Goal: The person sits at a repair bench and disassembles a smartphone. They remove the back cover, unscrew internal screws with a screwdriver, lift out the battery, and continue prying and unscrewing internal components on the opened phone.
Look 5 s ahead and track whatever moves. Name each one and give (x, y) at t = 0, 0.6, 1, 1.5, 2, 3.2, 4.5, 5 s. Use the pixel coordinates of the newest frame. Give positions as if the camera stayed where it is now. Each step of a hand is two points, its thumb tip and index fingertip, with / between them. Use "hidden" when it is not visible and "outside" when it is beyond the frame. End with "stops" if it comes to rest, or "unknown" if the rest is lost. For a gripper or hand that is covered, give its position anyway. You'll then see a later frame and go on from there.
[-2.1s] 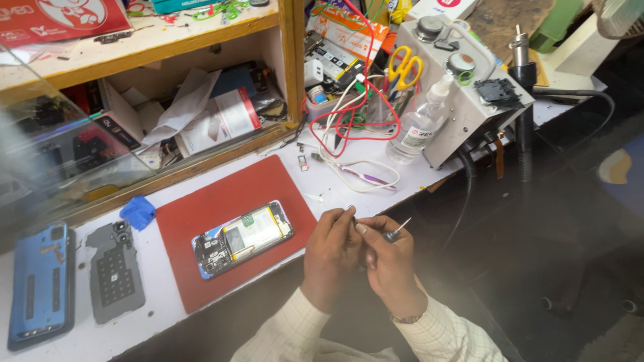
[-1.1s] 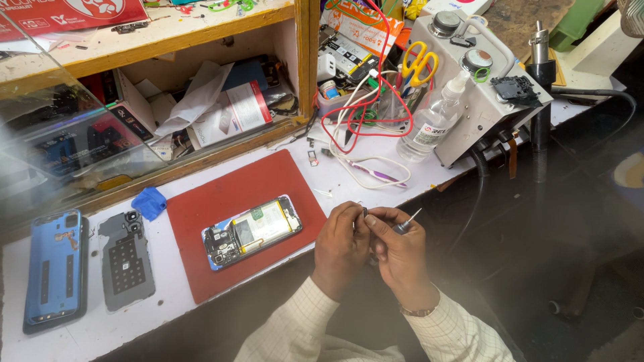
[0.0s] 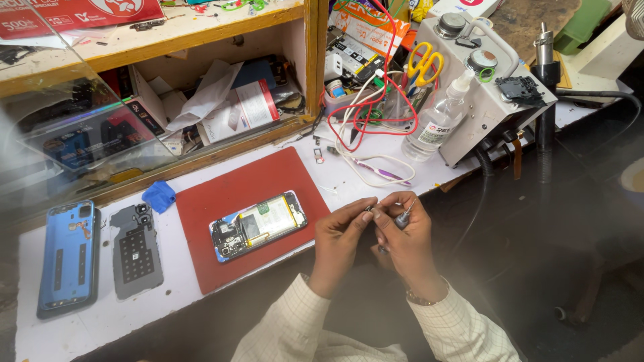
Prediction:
gray precision screwdriver: (401, 221) (408, 223) (405, 226) (406, 225) (406, 223) (401, 223) (405, 220) (411, 229)
tiny phone component: (373, 208) (374, 209) (373, 213) (368, 215) (367, 215) (374, 216) (378, 215) (378, 228)
left hand: (368, 214)/(372, 201) (353, 213)/(363, 214) (361, 214)/(367, 216) (359, 213)/(365, 213) (357, 214)/(363, 214) (366, 218)/(365, 224) (368, 217)/(375, 224) (374, 229)/(380, 234)
right hand: (375, 210)/(382, 201) (381, 213)/(377, 205) (379, 212)/(378, 205) (374, 218)/(372, 208) (376, 219)/(375, 211) (381, 217)/(377, 211) (378, 223)/(378, 207) (378, 239)/(376, 222)

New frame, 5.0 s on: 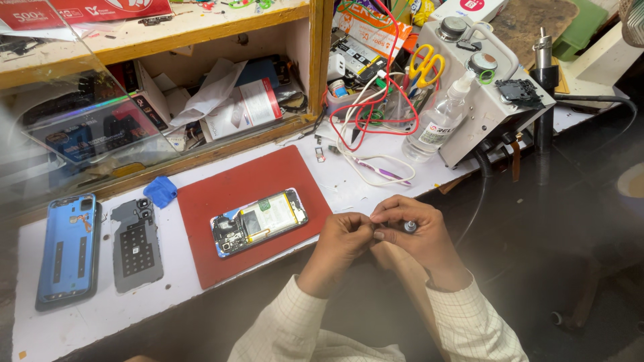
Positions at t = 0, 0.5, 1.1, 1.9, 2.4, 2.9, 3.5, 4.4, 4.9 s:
gray precision screwdriver: (410, 226) (406, 217) (414, 213) hidden hidden hidden (355, 288) (273, 280) (274, 280)
tiny phone component: (376, 225) (387, 213) (384, 215) hidden hidden hidden hidden hidden hidden
left hand: (373, 227)/(379, 232) (372, 217)/(381, 225) (375, 216)/(381, 223) (492, 10)/(494, 7) (501, 46)/(503, 48) (498, 48)/(499, 51) (340, 245)/(340, 226) (260, 282)/(258, 276) (264, 271)/(261, 264)
right hand: (376, 236)/(375, 219) (398, 221)/(390, 205) (392, 214)/(394, 201) (336, 292)/(337, 287) unknown

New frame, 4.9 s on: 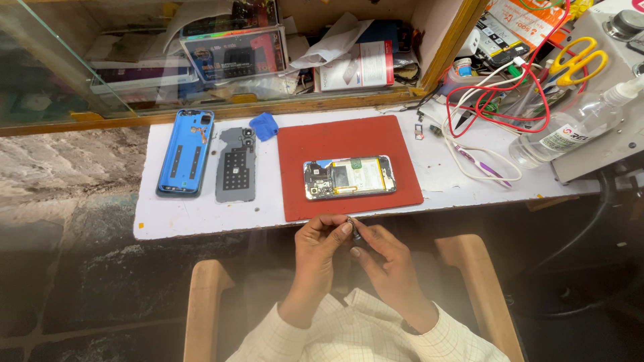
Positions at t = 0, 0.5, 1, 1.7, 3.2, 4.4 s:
opened smartphone: (349, 178) (351, 176) (350, 148) (365, 137) (362, 146) (354, 185)
gray precision screwdriver: (356, 235) (438, 213) (422, 154) (405, 143) (424, 156) (425, 181)
left hand: (347, 226)/(345, 218) (323, 201)/(315, 164) (308, 131)/(309, 140) (351, 136)/(349, 114) (319, 162)/(320, 146) (300, 198)/(311, 190)
right hand: (355, 252)/(354, 221) (434, 213)/(436, 196) (401, 163)/(407, 150) (370, 140)/(386, 133) (415, 143)/(415, 145) (415, 188)/(408, 178)

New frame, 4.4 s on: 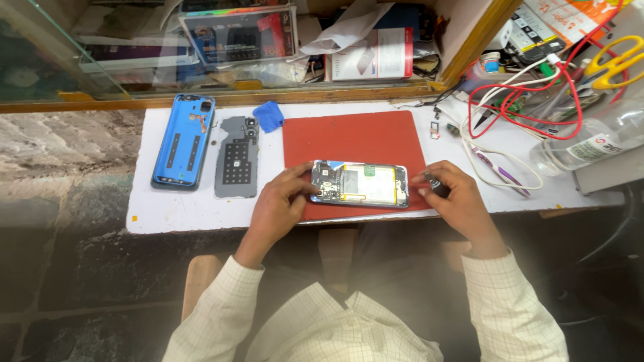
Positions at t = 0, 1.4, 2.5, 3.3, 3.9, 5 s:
gray precision screwdriver: (436, 185) (435, 196) (419, 191) (421, 192) (440, 197) (433, 197)
left hand: (301, 196)/(314, 189) (329, 211)/(320, 168) (328, 210)/(320, 167) (328, 210)/(319, 167) (377, 209)/(371, 189) (347, 198)/(346, 179)
right hand: (424, 191)/(417, 181) (433, 203)/(437, 188) (411, 198)/(408, 179) (413, 201)/(414, 183) (447, 209)/(443, 196) (437, 206)/(437, 193)

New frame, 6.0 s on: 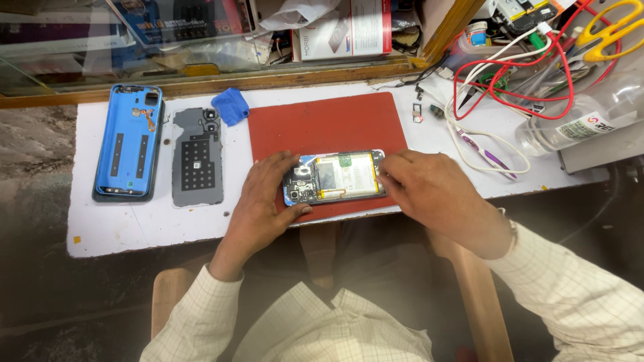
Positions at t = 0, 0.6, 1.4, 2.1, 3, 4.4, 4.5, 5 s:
gray precision screwdriver: (384, 177) (392, 182) (397, 183) (406, 193) (424, 174) (399, 162) stops
left hand: (308, 210)/(294, 158) (308, 209)/(295, 159) (308, 209)/(295, 158) (313, 211)/(301, 162) (384, 175)/(385, 170) (305, 210)/(291, 156) stops
right hand: (382, 184)/(386, 174) (392, 186)/(387, 168) (394, 196)/(391, 168) (414, 202)/(407, 190) (423, 187)/(428, 173) (391, 164)/(392, 143) (392, 162)/(392, 147) (398, 165)/(396, 145)

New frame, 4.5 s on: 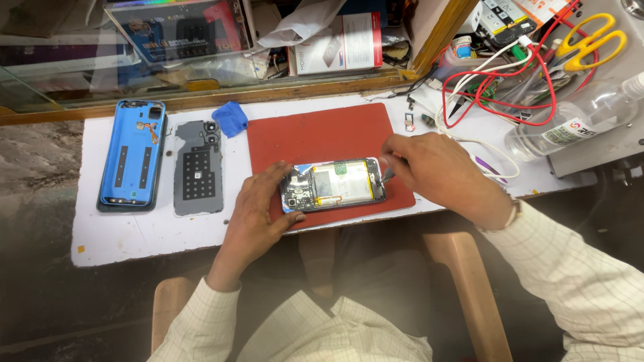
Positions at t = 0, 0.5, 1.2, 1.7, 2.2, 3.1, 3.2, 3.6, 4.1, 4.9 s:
gray precision screwdriver: (389, 171) (393, 170) (408, 172) (409, 170) (395, 172) (401, 177) (405, 176) (435, 170) (417, 179) (408, 169)
left hand: (302, 219)/(287, 167) (302, 218)/(288, 166) (302, 219)/(290, 168) (302, 219)/(290, 168) (302, 219)/(290, 167) (374, 186)/(373, 181) (375, 183)/(373, 181) (370, 185)/(373, 183) (380, 176)/(370, 175) (363, 215)/(366, 200)
right hand: (384, 170)/(384, 155) (390, 173)/(388, 154) (405, 179)/(405, 165) (405, 179)/(404, 164) (385, 173)/(388, 158) (410, 185)/(400, 176) (416, 183)/(410, 174) (441, 177)/(440, 169) (419, 185)/(417, 177) (411, 174)/(412, 164)

